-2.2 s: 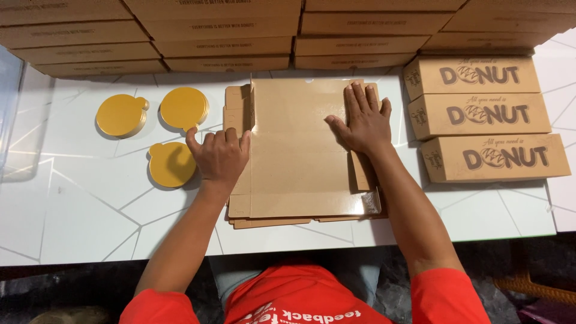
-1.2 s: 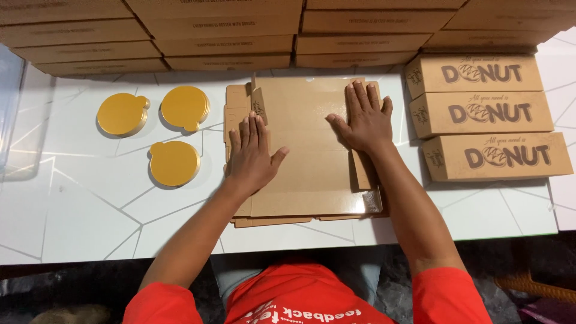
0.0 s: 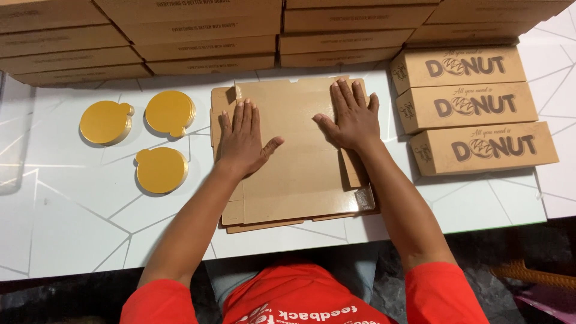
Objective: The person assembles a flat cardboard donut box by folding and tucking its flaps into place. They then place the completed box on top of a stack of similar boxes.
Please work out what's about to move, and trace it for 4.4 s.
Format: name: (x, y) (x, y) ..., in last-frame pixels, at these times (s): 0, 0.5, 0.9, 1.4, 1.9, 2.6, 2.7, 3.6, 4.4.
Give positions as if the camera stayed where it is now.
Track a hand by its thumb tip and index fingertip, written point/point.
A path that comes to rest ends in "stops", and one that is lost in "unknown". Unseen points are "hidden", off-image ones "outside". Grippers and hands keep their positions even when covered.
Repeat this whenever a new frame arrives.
left hand: (285, 138)/(255, 109) (246, 178)/(223, 158) (246, 177)/(218, 162) (283, 184)/(244, 149) (292, 177)/(273, 141) (293, 174)/(277, 135) (294, 184)/(277, 146) (245, 221)/(213, 189) (245, 216)/(217, 186)

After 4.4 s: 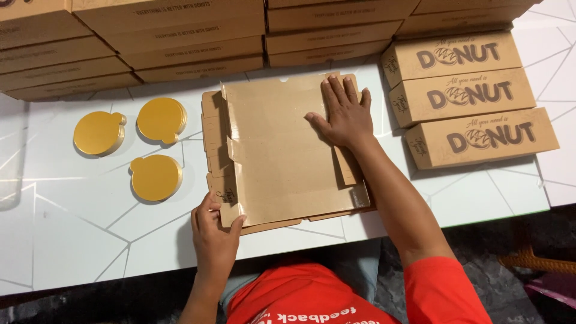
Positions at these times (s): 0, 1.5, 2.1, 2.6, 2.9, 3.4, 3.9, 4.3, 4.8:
brown cardboard donut box: (291, 148) (292, 148) (292, 149) (289, 147) (285, 142) stops
left hand: (242, 220)/(212, 191) (297, 236)/(270, 187) (272, 234)/(260, 198) (254, 221)/(249, 201) (248, 203)/(244, 184) (266, 196)/(268, 177) (268, 192)/(265, 169) (271, 200)/(263, 175) (254, 205)/(244, 178)
right hand: (308, 113)/(325, 81) (308, 114)/(325, 84) (324, 135)/(321, 100) (344, 216)/(348, 184) (348, 192)/(347, 184) (336, 176)/(333, 164) (314, 196)/(305, 173) (321, 199)/(318, 169) (345, 193)/(346, 166)

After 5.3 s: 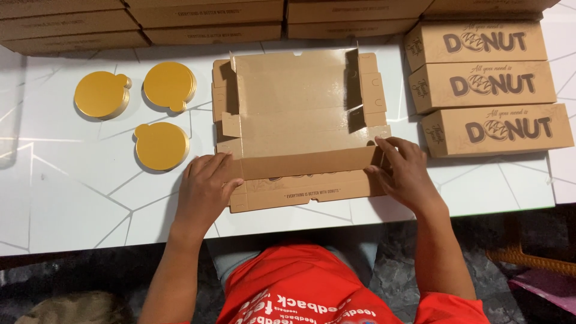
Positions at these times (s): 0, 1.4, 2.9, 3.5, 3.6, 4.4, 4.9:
brown cardboard donut box: (299, 115) (292, 122) (288, 121) (287, 128) (286, 128) (285, 122) (285, 121)
left hand: (241, 180)/(233, 158) (245, 190)/(246, 190) (340, 183)/(332, 171) (342, 200)/(351, 186) (340, 201)/(351, 186) (355, 173)/(359, 144) (360, 167)/(361, 148)
right hand: (371, 170)/(376, 139) (366, 178)/(364, 151) (379, 165)/(386, 146) (382, 162)/(385, 157) (381, 162)/(388, 152) (385, 158)/(387, 149) (378, 160)/(385, 150)

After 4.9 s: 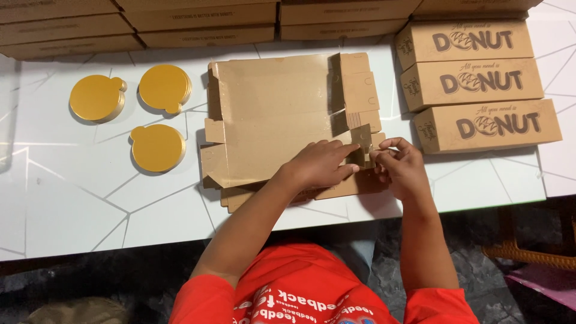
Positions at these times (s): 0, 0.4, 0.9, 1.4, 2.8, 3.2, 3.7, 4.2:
left hand: (356, 165)/(356, 147) (355, 166)/(354, 151) (346, 150)/(356, 146) (353, 149)/(355, 151) (355, 152)/(353, 150) (355, 151)/(350, 151) (344, 156)/(338, 153) (342, 147)/(339, 135)
right hand: (374, 158)/(380, 148) (372, 157)/(379, 149) (369, 156)/(377, 147) (370, 155)/(379, 148) (370, 155)/(376, 150) (363, 159)/(369, 148) (364, 118)/(368, 118) (350, 102)/(355, 95)

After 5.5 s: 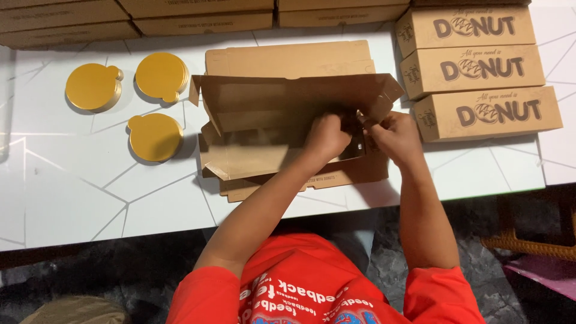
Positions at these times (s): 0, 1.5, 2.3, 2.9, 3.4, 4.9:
brown cardboard donut box: (286, 121) (285, 125) (288, 124) (312, 103) (312, 123) (312, 114)
left hand: (343, 130)/(340, 137) (353, 126)/(347, 129) (341, 146)/(335, 136) (263, 170)/(272, 163) (231, 166)/(226, 145) (237, 155)/(236, 142)
right hand: (369, 128)/(370, 138) (363, 124)/(365, 125) (365, 134)/(360, 120) (348, 142)/(347, 132) (266, 165)/(281, 153) (264, 163)/(255, 155)

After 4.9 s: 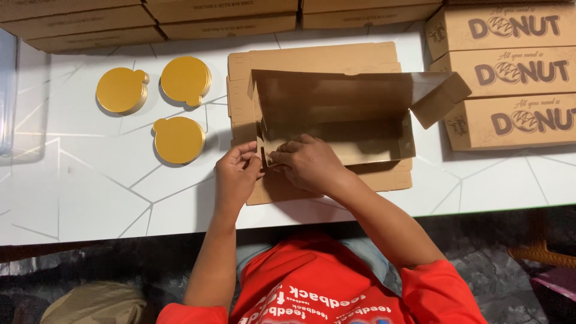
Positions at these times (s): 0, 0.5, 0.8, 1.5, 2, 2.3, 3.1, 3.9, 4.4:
brown cardboard donut box: (335, 119) (335, 121) (334, 120) (334, 121) (333, 120) (333, 115) (337, 130) (335, 126) (336, 131)
left hand: (258, 159)/(257, 146) (255, 158)/(247, 143) (257, 156)/(246, 143) (262, 157)/(245, 146) (265, 153)/(251, 132) (263, 141)/(258, 108) (255, 150)/(265, 121) (260, 133)/(256, 121) (259, 134)/(251, 125)
right hand: (284, 167)/(275, 158) (282, 170)/(275, 160) (282, 169)/(272, 160) (284, 171)/(272, 159) (285, 176)/(281, 166) (290, 154)/(295, 161) (271, 138)/(285, 146) (268, 134)/(284, 138) (270, 146)/(286, 147)

